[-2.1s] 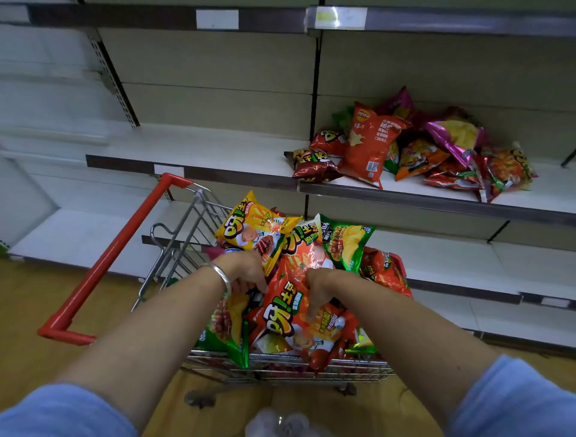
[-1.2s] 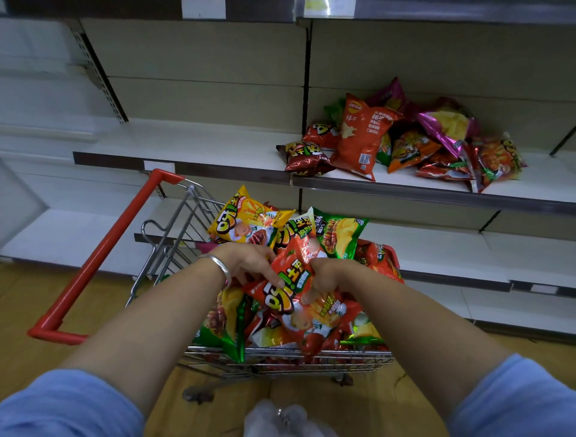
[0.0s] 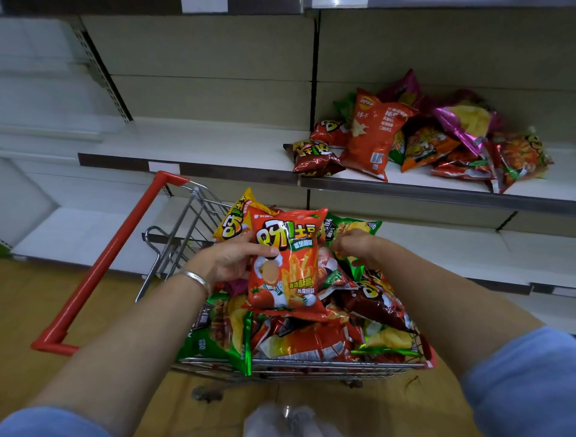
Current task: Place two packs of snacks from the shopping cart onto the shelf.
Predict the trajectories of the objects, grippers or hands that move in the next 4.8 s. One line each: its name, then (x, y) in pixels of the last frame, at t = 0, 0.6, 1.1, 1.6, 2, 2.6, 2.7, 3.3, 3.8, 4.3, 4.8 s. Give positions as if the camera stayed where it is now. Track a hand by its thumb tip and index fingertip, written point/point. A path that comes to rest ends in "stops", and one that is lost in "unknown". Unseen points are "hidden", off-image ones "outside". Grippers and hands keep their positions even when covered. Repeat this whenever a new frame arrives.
red tomato-flavor potato stick bag: (286, 263) (264, 257) (266, 246) (300, 235) (334, 223) (438, 230) (454, 227) (554, 221) outside outside outside
pale green and orange potato stick bag: (329, 266) (313, 258) (322, 257) (371, 237) (421, 232) (533, 244) (555, 244) outside outside outside outside
left hand: (278, 256)/(278, 243) (261, 252)/(268, 240) (259, 242)/(271, 237) (295, 234)/(298, 228) (332, 224)/(331, 214) (438, 223)/(425, 215) (452, 218)/(438, 212) (537, 212)/(542, 211) outside outside outside
right hand: (330, 249)/(334, 246) (311, 277)/(335, 258) (330, 279)/(344, 263) (370, 269)/(384, 241) (413, 277)/(413, 248) (509, 288)/(512, 260) (524, 287)/(527, 261) outside outside outside outside

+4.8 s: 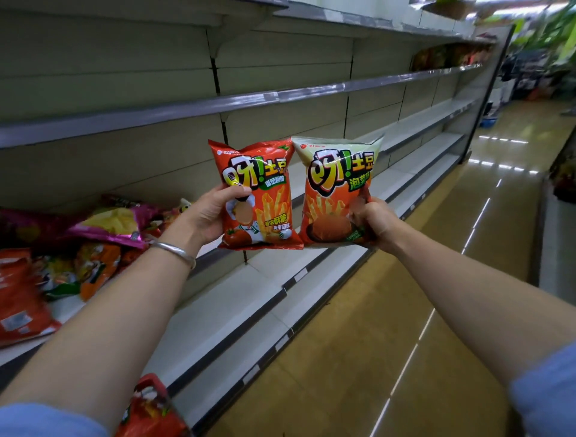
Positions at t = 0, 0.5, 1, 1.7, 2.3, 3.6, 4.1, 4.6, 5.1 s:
red tomato-flavor potato stick bag: (257, 195) (279, 153) (305, 137) (361, 112) (384, 99) (412, 76) (431, 70) (439, 69) (439, 58)
pale green and orange potato stick bag: (337, 191) (343, 154) (362, 141) (409, 112) (426, 98) (438, 75) (455, 70) (461, 70) (457, 59)
left hand: (259, 192)/(259, 183) (277, 148)/(278, 142) (307, 131)/(303, 128) (366, 106)/(356, 104) (389, 94)/(380, 92) (417, 70)/(407, 72) (437, 66)/(426, 68) (445, 65)/(434, 66) (444, 55)/(436, 57)
right hand: (355, 224)/(342, 212) (356, 182)/(348, 173) (373, 165)/(367, 156) (418, 130)/(411, 122) (433, 114)/(430, 109) (446, 89)/(441, 85) (462, 83)/(457, 80) (466, 83)/(463, 79) (463, 71)/(457, 68)

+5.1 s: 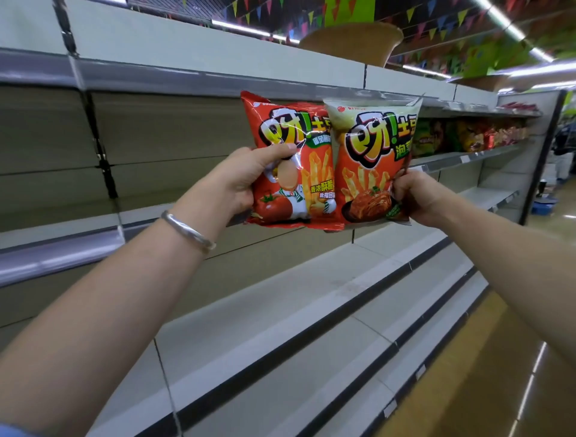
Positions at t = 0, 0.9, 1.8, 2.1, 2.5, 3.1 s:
red tomato-flavor potato stick bag: (293, 162) (342, 140) (349, 142) stops
pale green and orange potato stick bag: (373, 162) (389, 135) (389, 136) (386, 136) (374, 141) (374, 141)
left hand: (299, 154)/(294, 158) (347, 140)/(332, 131) (352, 143)/(340, 134) (352, 146)/(334, 134) (344, 146)/(344, 146) (342, 147)/(347, 146)
right hand: (397, 203)/(381, 190) (400, 164)/(386, 155) (397, 161)/(385, 153) (394, 159)/(385, 152) (389, 163)/(373, 157) (385, 159)/(369, 155)

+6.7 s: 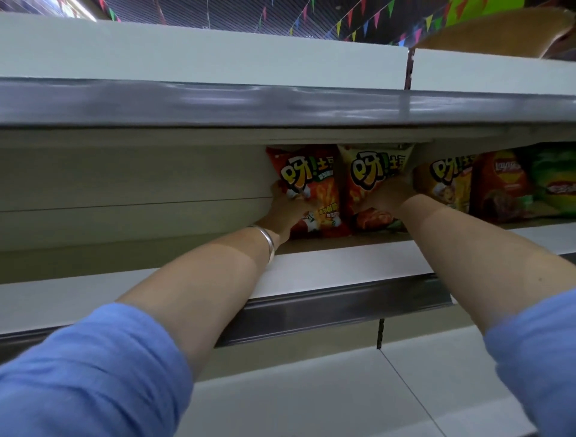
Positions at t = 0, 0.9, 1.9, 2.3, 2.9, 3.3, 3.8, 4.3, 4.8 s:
left hand: (318, 208)/(290, 186) (338, 202)/(298, 177) (349, 212)/(326, 151) (344, 225)/(330, 165) (323, 221)/(306, 164) (301, 218)/(281, 170) (235, 224)/(217, 171) (21, 252)/(2, 197) outside
right hand: (354, 211)/(368, 200) (358, 187)/(400, 164) (349, 184)/(393, 147) (350, 201)/(382, 152) (331, 206)/(358, 156) (305, 211)/(329, 193) (251, 217)/(271, 220) (59, 258)/(95, 217) outside

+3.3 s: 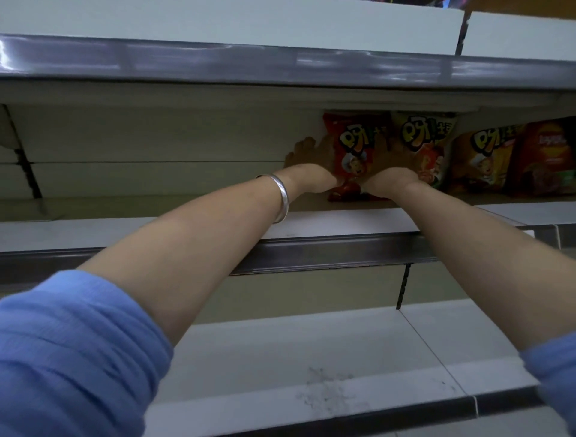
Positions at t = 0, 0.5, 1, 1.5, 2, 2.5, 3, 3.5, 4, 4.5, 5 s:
left hand: (347, 178)/(330, 134) (293, 179)/(276, 132) (137, 188)/(115, 145) outside unknown
right hand: (349, 173)/(371, 159) (305, 174)/(320, 179) (163, 195)/(182, 166) outside outside unknown

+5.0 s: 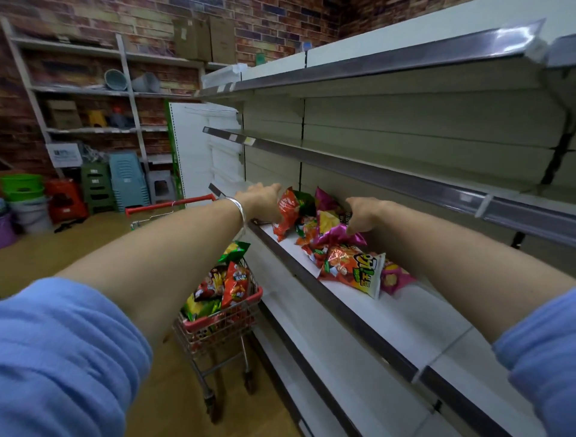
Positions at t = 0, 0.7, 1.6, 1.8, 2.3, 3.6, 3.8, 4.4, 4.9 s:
pale green and orange potato stick bag: (353, 268) (353, 268) (353, 268) (353, 268) (352, 270) (350, 244) (347, 235) (343, 219) (348, 214)
left hand: (279, 220)/(279, 183) (295, 204)/(299, 183) (307, 231)/(318, 210) (314, 240)/(322, 222) (329, 256)/(342, 245) (322, 243)/(330, 233) (319, 236)/(329, 228) (288, 215)/(275, 203) (296, 223)/(279, 203)
right hand: (346, 231)/(348, 201) (337, 220)/(345, 207) (327, 237)/(341, 237) (332, 240)/(342, 242) (344, 246)/(351, 248) (324, 241)/(355, 250) (309, 217)/(342, 236) (309, 205)/(342, 215) (317, 204)/(341, 206)

